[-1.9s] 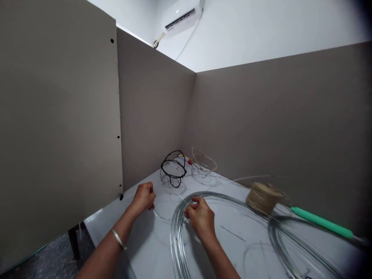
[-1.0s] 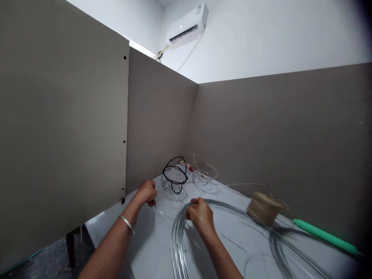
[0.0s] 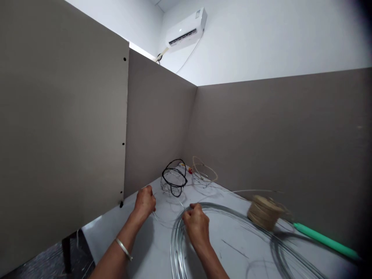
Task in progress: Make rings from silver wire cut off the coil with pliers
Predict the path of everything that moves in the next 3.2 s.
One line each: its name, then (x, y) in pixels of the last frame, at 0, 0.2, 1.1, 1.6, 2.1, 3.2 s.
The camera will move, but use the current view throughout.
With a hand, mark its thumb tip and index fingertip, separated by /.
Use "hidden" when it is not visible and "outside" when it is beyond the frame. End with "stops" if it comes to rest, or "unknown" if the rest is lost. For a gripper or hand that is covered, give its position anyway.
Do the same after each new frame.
thin silver wire loop: (169, 211) (168, 211) (170, 207) (170, 214) (179, 247) (203, 273)
left hand: (151, 198)/(155, 198) (151, 196)/(155, 198) (154, 197)/(151, 204) (139, 190)/(142, 199) (200, 228)/(201, 231) (223, 251)/(224, 253)
right hand: (188, 212)/(187, 205) (188, 207)/(188, 200) (189, 203)/(193, 199) (189, 203)/(195, 200) (200, 222)/(204, 215) (223, 250)/(217, 234)

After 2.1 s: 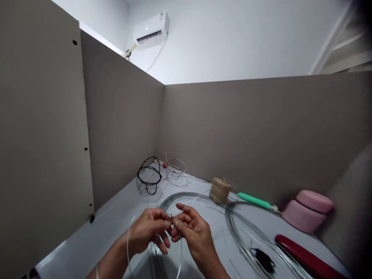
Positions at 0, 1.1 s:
thin silver wire loop: (155, 248) (177, 263)
left hand: (173, 222)/(174, 224) (193, 236)/(194, 237)
right hand: (172, 217)/(176, 207) (193, 235)/(188, 220)

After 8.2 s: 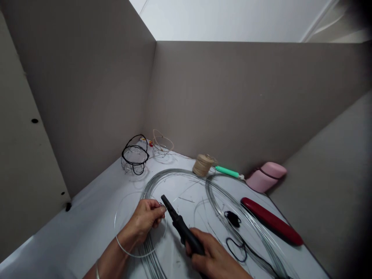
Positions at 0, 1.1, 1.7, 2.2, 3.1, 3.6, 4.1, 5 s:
thin silver wire loop: (140, 226) (142, 225) (143, 226) (137, 205) (154, 228) (161, 228) (153, 248) (177, 227)
pliers with dark green handles: (186, 234) (185, 234) (186, 236) (183, 225) (187, 230) (191, 235) stops
left hand: (169, 207)/(163, 214) (170, 208)/(165, 216) (171, 211)/(165, 218) (162, 186)/(156, 192) (175, 195)/(172, 195) (155, 195)/(161, 196) (149, 228)/(144, 221) (162, 205)/(164, 208)
right hand: (200, 265)/(191, 251) (197, 259)/(188, 251) (195, 259)/(188, 253) (185, 230)/(185, 230) (163, 222)/(162, 231) (182, 215)/(180, 224) (165, 223)/(165, 234) (178, 228)/(178, 238)

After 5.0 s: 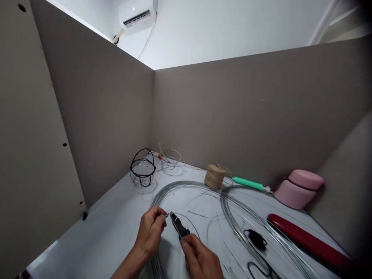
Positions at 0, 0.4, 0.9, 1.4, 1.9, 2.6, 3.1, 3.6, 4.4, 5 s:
thin silver wire loop: (179, 239) (183, 240) (183, 237) (180, 239) (170, 224) (185, 235) (189, 226) (185, 215) (183, 209) (184, 216)
left hand: (164, 215)/(166, 219) (171, 215)/(170, 219) (171, 212)/(171, 216) (172, 217)/(174, 221) (159, 199)/(158, 199) (170, 210)/(169, 209) (171, 200)/(170, 200) (169, 191)/(167, 192) stops
right hand: (180, 239)/(181, 252) (179, 239)/(179, 251) (179, 238)/(179, 252) (178, 239)/(179, 254) (197, 248)/(189, 235) (192, 236)/(186, 245) (182, 225)/(183, 239) (196, 237)/(197, 233) outside/(162, 253) (204, 245)/(190, 256)

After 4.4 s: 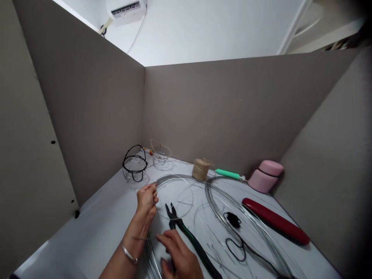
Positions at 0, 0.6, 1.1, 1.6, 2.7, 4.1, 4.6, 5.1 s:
thin silver wire loop: (174, 198) (175, 204) (173, 212) (174, 219) (172, 228) (176, 222) (183, 224) (189, 224)
left hand: (159, 184)/(157, 186) (160, 185)/(159, 184) (166, 192)/(161, 193) (168, 189)/(165, 190) (159, 195)/(158, 194) (160, 203)/(161, 203) (165, 199)/(164, 202) (170, 200)/(167, 203)
right hand: (170, 259)/(156, 237) (192, 225)/(180, 236) (185, 237)/(181, 229) (183, 257)/(176, 256) (188, 260)/(185, 256) (198, 229)/(190, 227) (204, 230)/(205, 240) (213, 228)/(213, 238)

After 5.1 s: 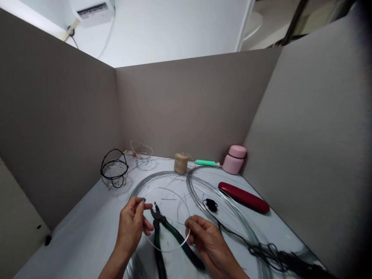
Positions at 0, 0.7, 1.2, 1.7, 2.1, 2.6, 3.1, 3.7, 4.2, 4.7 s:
thin silver wire loop: (166, 219) (158, 215) (157, 213) (164, 215) (161, 222) (163, 227) (166, 227) (167, 230) (167, 229) (171, 225)
left hand: (145, 200)/(145, 204) (141, 196)/(140, 198) (140, 196)/(139, 199) (144, 199)/(145, 202) (138, 207)/(139, 211) (138, 214)/(142, 223) (141, 213)/(144, 217) (141, 214)/(143, 218) (143, 217)/(145, 225) (143, 212)/(147, 217)
right hand: (187, 218)/(188, 228) (180, 217)/(178, 222) (181, 221)/(175, 219) (187, 217)/(186, 226) (185, 221)/(186, 233) (187, 222)/(190, 235) (187, 224)/(191, 236) (187, 221)/(190, 232) stops

